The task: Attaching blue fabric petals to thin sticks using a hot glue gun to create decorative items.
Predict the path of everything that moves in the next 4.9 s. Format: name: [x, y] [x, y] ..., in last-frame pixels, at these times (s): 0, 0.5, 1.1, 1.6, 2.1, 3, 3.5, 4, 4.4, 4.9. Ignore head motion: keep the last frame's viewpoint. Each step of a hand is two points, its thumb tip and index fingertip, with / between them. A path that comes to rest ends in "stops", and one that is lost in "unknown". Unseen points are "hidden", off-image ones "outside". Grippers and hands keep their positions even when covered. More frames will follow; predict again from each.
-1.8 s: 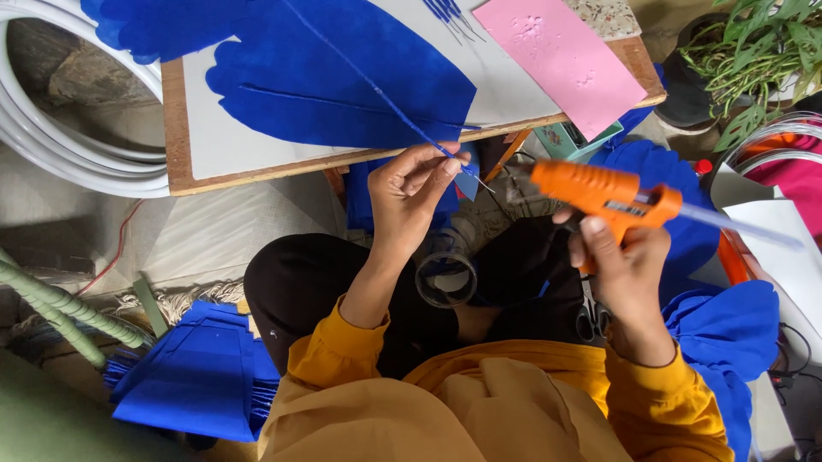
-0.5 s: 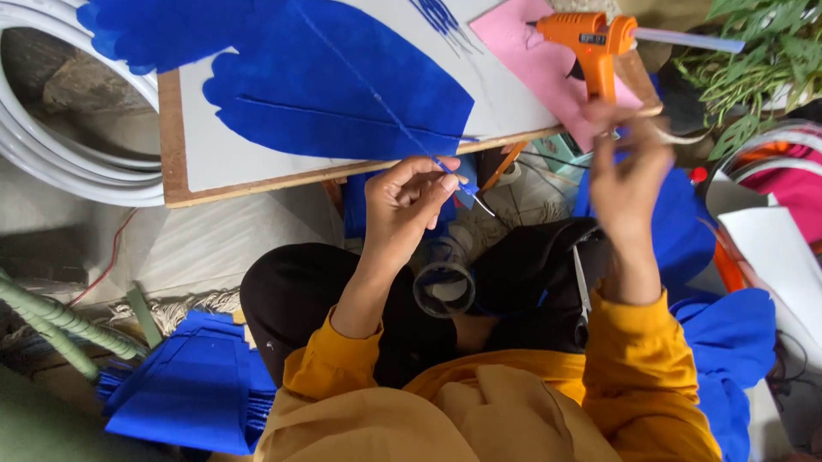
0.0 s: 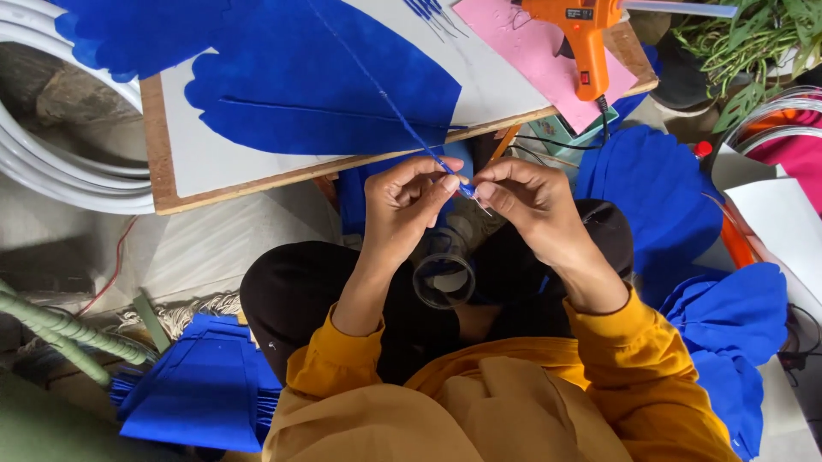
thin blue-wrapped wire stick: [388, 100] [399, 98] [393, 106] [320, 95] [270, 157] [352, 184] [334, 203] [326, 226] [379, 205] [359, 212]
left hand: [455, 179]/[456, 165] [464, 185]/[465, 170] [467, 182]/[470, 172] [468, 178]/[467, 176] [458, 168]/[458, 163] [448, 177]/[442, 183] [453, 174]/[449, 177] [464, 183]/[461, 178] [464, 191]/[461, 196] [457, 186]/[454, 190]
right hand: [481, 188]/[474, 189] [483, 187]/[476, 198] [489, 192]/[480, 199] [499, 182]/[485, 182] [526, 188]/[475, 169] [494, 191]/[463, 160] [489, 214]/[498, 206] [499, 189]/[470, 169] [476, 202]/[485, 171] [494, 200]/[496, 167]

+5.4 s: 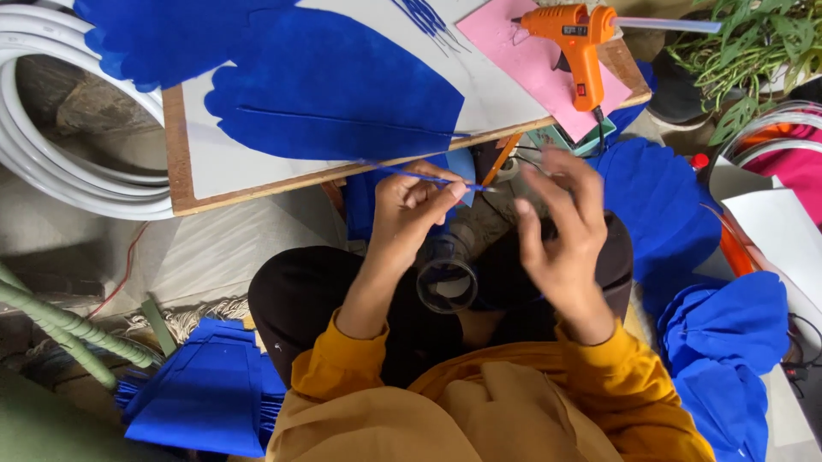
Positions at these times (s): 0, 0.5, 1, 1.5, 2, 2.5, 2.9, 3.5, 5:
orange hot glue gun: [575, 36] [575, 36] [575, 36] [575, 36] [575, 36] [575, 36] [575, 36] [575, 36] [590, 49]
thin blue-wrapped wire stick: [405, 173] [447, 119] [439, 129] [360, 89] stops
thin blue-wrapped wire stick: hidden hidden hidden hidden hidden hidden [456, 55] [544, 149] [404, 106]
left hand: [464, 187]/[458, 183] [509, 210]/[501, 194] [436, 166]/[414, 139] [421, 139]/[377, 110] [411, 140]/[374, 121] [410, 143]/[372, 112] [478, 188]/[482, 172] [511, 238]/[520, 223] [428, 180]/[429, 163]
right hand: [515, 199]/[505, 180] [518, 225]/[514, 222] [499, 157]/[496, 161] [489, 120]/[476, 107] [456, 24]/[441, 22] [437, 27]/[453, 17] [472, 164]/[469, 172] [531, 149]/[538, 120] [569, 63]/[591, 55]

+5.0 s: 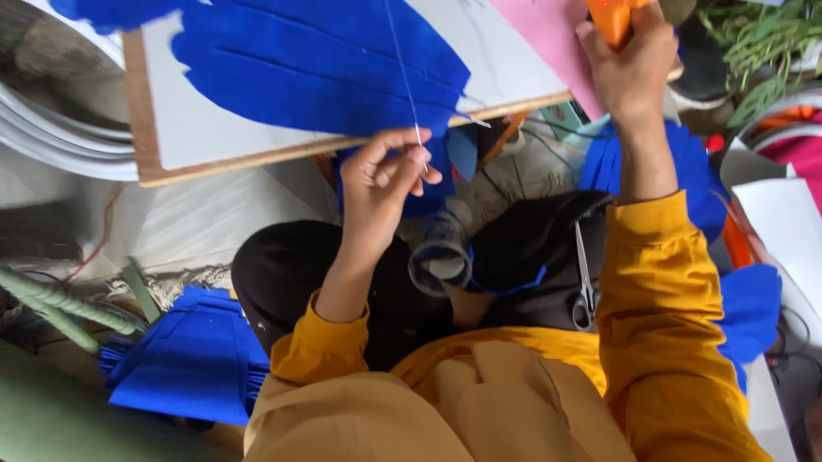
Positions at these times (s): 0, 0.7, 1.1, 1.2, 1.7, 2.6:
orange hot glue gun: [614, 15] [606, 85] [538, 169] stops
thin blue-wrapped wire stick: [403, 71] [403, 53] [424, 47] [426, 44] [433, 41] [429, 33]
right hand: [588, 31]/[613, 22] [572, 122]/[580, 82] [510, 179]/[518, 173] [512, 181]/[523, 171] stops

